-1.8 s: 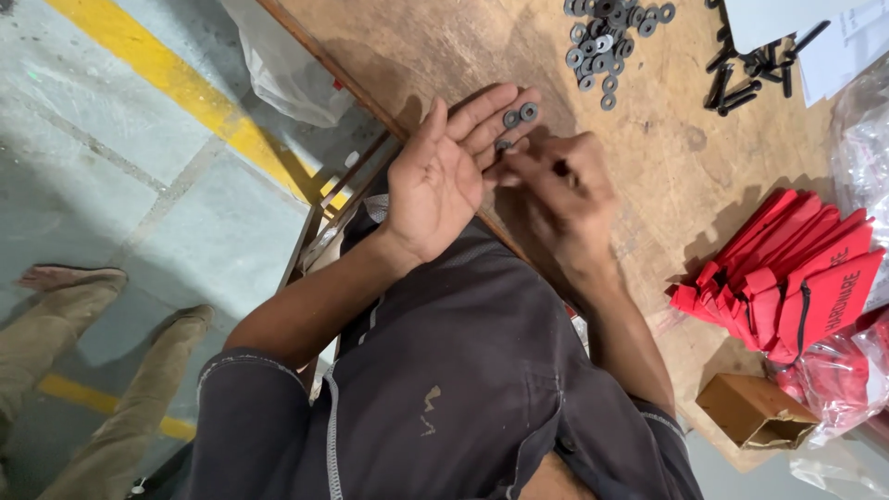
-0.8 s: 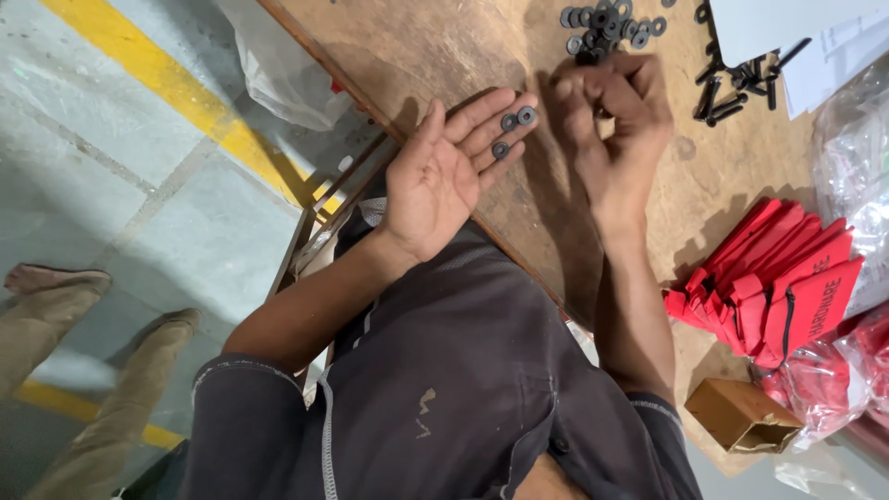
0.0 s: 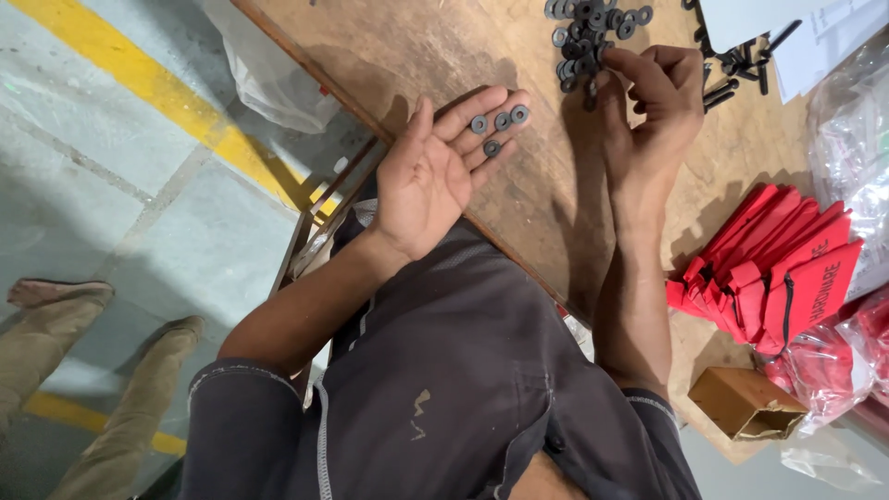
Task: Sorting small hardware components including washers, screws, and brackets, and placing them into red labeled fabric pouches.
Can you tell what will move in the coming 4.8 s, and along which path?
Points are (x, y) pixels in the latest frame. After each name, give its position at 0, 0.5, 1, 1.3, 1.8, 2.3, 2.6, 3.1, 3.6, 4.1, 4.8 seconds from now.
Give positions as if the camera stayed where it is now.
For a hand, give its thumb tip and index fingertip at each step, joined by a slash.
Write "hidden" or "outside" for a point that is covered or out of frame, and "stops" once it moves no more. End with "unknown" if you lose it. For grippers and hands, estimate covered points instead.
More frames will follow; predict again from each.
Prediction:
handful of grey metal washers: (499, 126) (501, 127) (501, 127) (495, 127) (496, 129) (448, 127) (463, 129) stops
left hand: (418, 99)/(504, 92) (420, 100)/(506, 92) (420, 99)/(508, 89) (421, 98)/(511, 89) (419, 97)/(509, 89) (367, 107)/(456, 86) (378, 105)/(467, 86) (382, 105)/(473, 92) (381, 102)/(475, 92) (383, 100)/(477, 91) (380, 104)/(472, 84)
right hand: (608, 83)/(610, 62) (586, 79)/(592, 72) (517, 149)/(519, 138) (502, 151)/(503, 130) (577, 112)/(580, 94) (540, 100)/(544, 80) (529, 122)/(539, 112) (527, 145)/(523, 127) (548, 149)/(545, 129) (566, 147)/(565, 120) (592, 77)/(598, 48)

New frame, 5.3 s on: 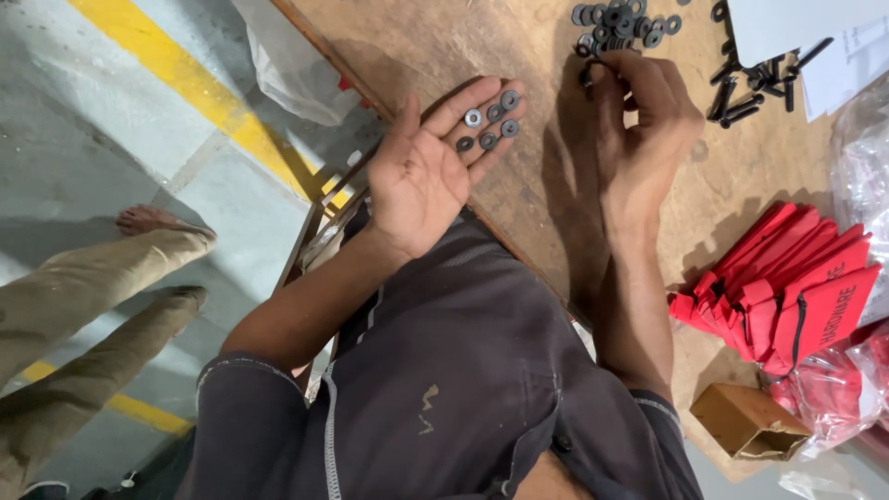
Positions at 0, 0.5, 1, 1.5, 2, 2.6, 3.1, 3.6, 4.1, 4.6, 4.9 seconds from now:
right hand: (603, 76)/(600, 65) (497, 104)/(496, 88) (614, 66)/(610, 58) (582, 46)/(586, 37) (517, 159)/(522, 157) (580, 141)/(587, 150) (612, 80)/(613, 56) (612, 47)/(628, 16) (666, 24)/(660, 13) (611, 24)/(611, 7) (601, 37)/(605, 24)

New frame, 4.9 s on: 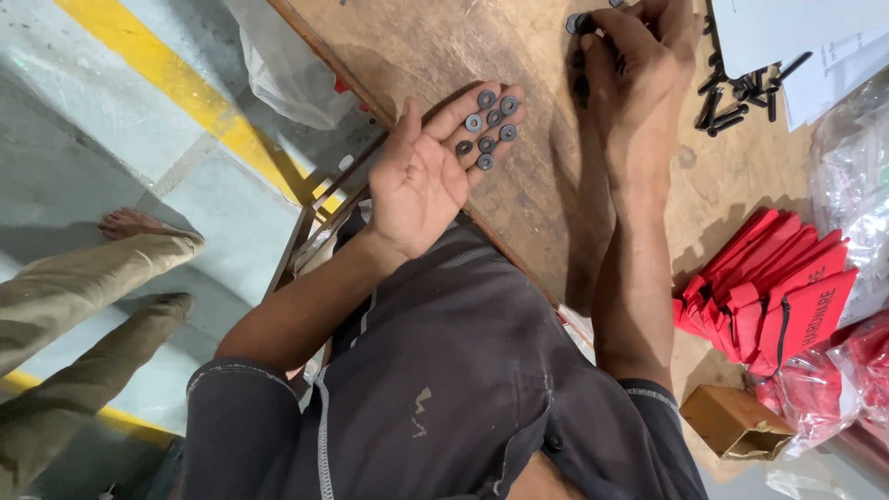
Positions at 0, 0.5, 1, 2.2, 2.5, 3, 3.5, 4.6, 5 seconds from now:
handful of grey metal washers: (488, 128) (486, 130) (494, 129) (497, 136) (535, 152) (590, 174) (594, 177) (588, 181) (585, 184)
left hand: (403, 100)/(496, 83) (407, 102)/(496, 86) (406, 96)/(502, 85) (411, 103)/(501, 96) (460, 108)/(547, 111) (528, 122)/(610, 134) (535, 126)/(613, 138) (532, 133)/(607, 143) (529, 134)/(602, 144)
right hand: (600, 41)/(603, 29) (565, 126)/(563, 122) (541, 188)/(533, 164) (550, 171)/(553, 130) (611, 177)/(609, 127) (657, 190)/(618, 135) (657, 185)/(622, 128) (644, 185)/(610, 133) (639, 186)/(608, 136)

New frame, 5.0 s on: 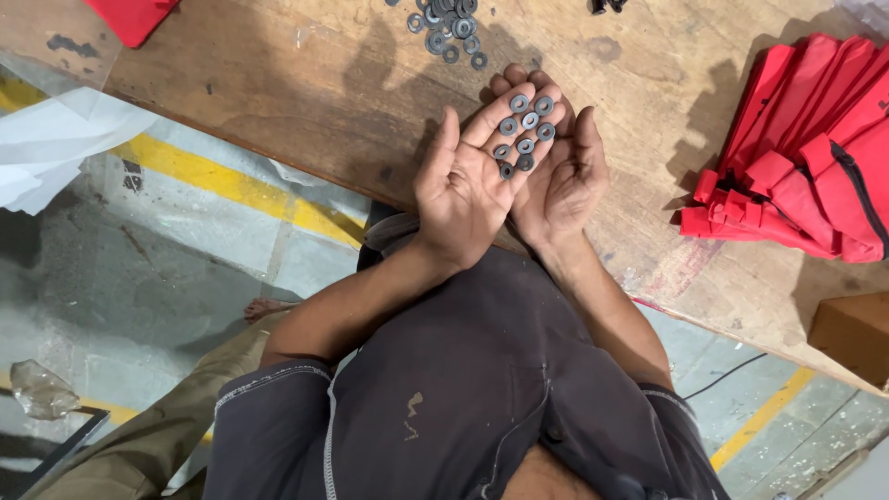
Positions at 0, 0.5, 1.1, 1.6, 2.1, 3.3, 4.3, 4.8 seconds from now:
handful of grey metal washers: (524, 136) (522, 137) (523, 137) (525, 135) (524, 138) (519, 144) (562, 207) (621, 183)
red HARDWARE zipper pouch: (861, 174) (861, 174) (861, 174) (861, 174) (861, 174) (861, 174) (600, 49) (566, 52)
left hand: (442, 112)/(528, 87) (444, 111)/(528, 88) (447, 112)/(529, 94) (449, 110)/(531, 90) (451, 113)/(531, 93) (721, 146)/(773, 129) (595, 148)/(596, 132) (573, 131)/(577, 113)
right hand: (593, 112)/(535, 75) (592, 114)/(536, 77) (590, 116)/(537, 80) (590, 116)/(539, 76) (586, 117)/(541, 79) (554, 125)/(521, 107) (594, 184)/(564, 169) (666, 161)/(616, 138)

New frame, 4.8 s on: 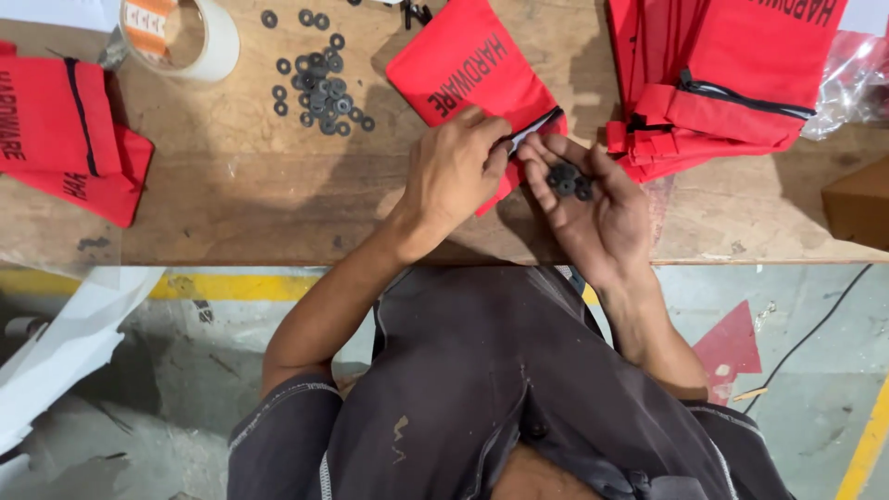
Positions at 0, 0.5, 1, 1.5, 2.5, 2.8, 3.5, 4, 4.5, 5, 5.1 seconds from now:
handful of grey metal washers: (568, 181) (580, 148) (595, 139) (601, 163) hidden hidden hidden hidden hidden hidden hidden
red HARDWARE zipper pouch: (472, 83) (539, 95) (574, 95) (604, 101) (512, 189) stops
handful of black screws: hidden hidden hidden hidden hidden (480, 81) (459, 100) (459, 111) stops
left hand: (505, 147)/(503, 131) (570, 146)/(576, 127) (590, 129)/(600, 107) (594, 115)/(609, 92) (451, 97)/(489, 71) (406, 91)/(463, 51) (401, 98)/(460, 61) (401, 107)/(455, 67) stops
right hand: (603, 147)/(549, 140) (639, 108)/(575, 111) (677, 87)/(577, 92) (707, 74)/(594, 77) outside (510, 65)/(504, 48) (488, 60)/(472, 44) (479, 56)/(478, 40) (503, 41)/(484, 17) (466, 84)/(447, 70) (475, 72)/(458, 60)

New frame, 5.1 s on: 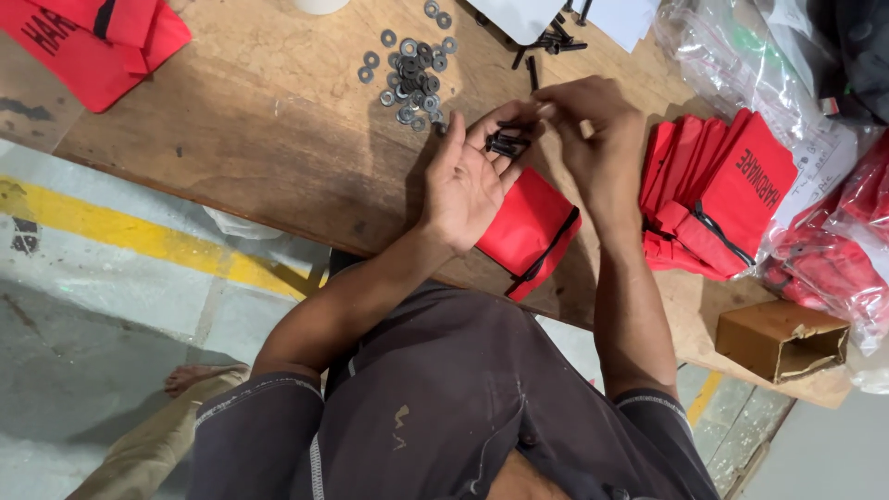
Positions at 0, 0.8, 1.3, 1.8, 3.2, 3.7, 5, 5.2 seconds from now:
right hand: (538, 112)/(531, 96) (551, 102)/(557, 89) (595, 76)/(596, 58) (595, 71)/(593, 62) (574, 103)/(572, 91) (578, 80)/(574, 47) (579, 74)/(582, 56) (582, 69)/(585, 42)

